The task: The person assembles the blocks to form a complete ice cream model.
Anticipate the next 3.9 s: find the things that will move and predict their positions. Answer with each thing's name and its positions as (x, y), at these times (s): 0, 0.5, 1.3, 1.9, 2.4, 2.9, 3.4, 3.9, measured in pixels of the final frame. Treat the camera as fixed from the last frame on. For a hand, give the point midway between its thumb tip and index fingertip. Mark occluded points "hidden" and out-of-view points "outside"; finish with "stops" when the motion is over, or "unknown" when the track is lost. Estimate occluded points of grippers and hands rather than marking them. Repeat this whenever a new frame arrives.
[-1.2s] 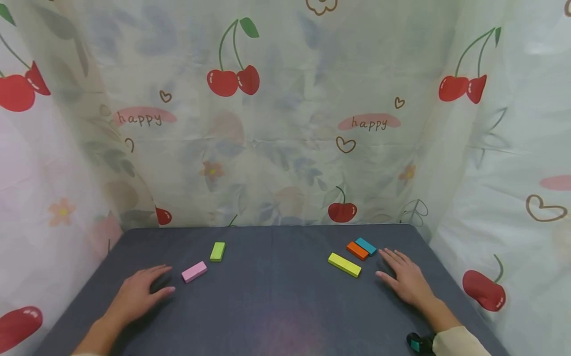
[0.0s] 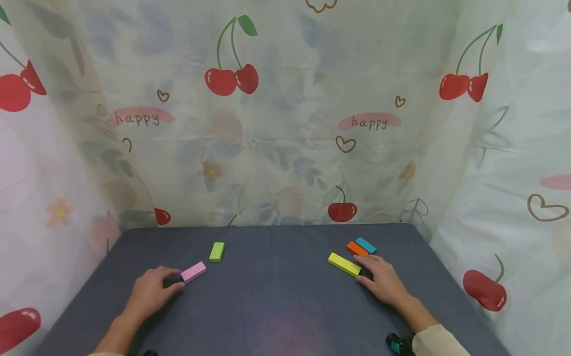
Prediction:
pink block: (194, 271) (194, 271) (196, 273) (210, 271) (223, 269) (231, 269) (237, 269) (245, 270)
long yellow block: (344, 264) (343, 264) (339, 269) (337, 270) (335, 271) (333, 272) (329, 274) (323, 277)
left hand: (187, 276) (191, 274) (193, 273) (207, 272) (220, 269) (228, 268) (234, 267) (242, 269)
right hand: (352, 263) (350, 267) (344, 271) (341, 274) (340, 274) (336, 276) (331, 280) (325, 282)

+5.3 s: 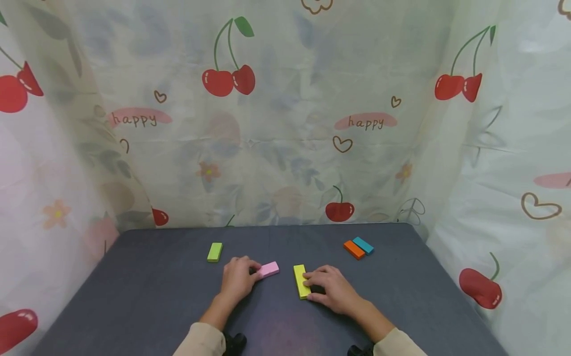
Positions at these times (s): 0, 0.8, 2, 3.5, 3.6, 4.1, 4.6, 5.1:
pink block: (268, 270) (276, 268) (281, 268) stops
long yellow block: (302, 282) (293, 286) (285, 291) stops
left hand: (263, 268) (271, 265) (276, 265) (278, 265) (278, 265) (279, 267) (288, 279) (288, 282)
right hand: (305, 287) (296, 291) (287, 295) (286, 295) (286, 295) (292, 288) (301, 286) (309, 281)

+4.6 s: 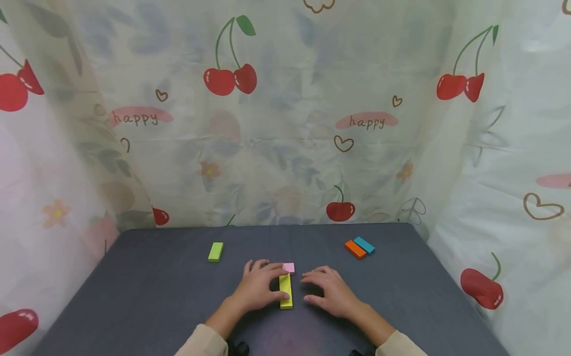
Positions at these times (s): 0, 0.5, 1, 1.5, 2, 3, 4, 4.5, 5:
orange block: (356, 249) (356, 249) (356, 249) (356, 249) (355, 248) (349, 249) (323, 249) (311, 251) (300, 252)
right hand: (302, 285) (310, 281) (323, 269) (335, 256) (346, 249) (347, 249) (323, 248) (312, 250) (300, 251)

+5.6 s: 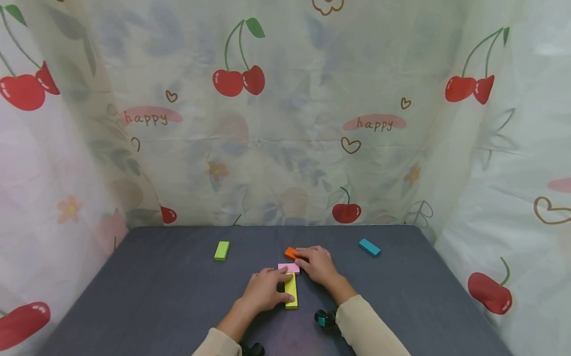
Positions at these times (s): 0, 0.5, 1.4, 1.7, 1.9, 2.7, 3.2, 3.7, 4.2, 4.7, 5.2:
right hand: (295, 253) (292, 254) (291, 256) (291, 256) (291, 257) (301, 255) (314, 252) (339, 247) (361, 245) (366, 245) (367, 245)

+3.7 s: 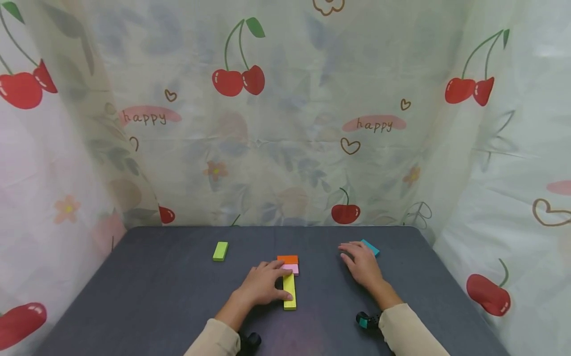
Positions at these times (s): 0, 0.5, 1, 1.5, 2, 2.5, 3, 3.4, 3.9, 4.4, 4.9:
teal block: (370, 248) (370, 248) (368, 248) (366, 248) (356, 248) (341, 248) (328, 249) (317, 250) (305, 251) (296, 252) (292, 252)
right hand: (338, 248) (360, 246) (365, 246) (366, 246) (356, 246) (342, 246) (330, 247) (319, 247) (308, 248) (297, 248) (293, 249)

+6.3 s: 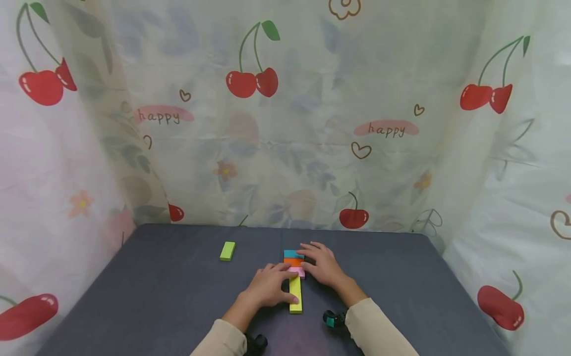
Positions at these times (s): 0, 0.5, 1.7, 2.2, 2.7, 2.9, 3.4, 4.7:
lime green block: (227, 251) (227, 251) (227, 251) (227, 251) (227, 251) (227, 251) (228, 250) (246, 246)
left hand: (299, 281) (299, 282) (299, 282) (287, 276) (254, 261) (245, 257) (239, 257) (257, 254)
right hand: (298, 254) (296, 266) (293, 269) stops

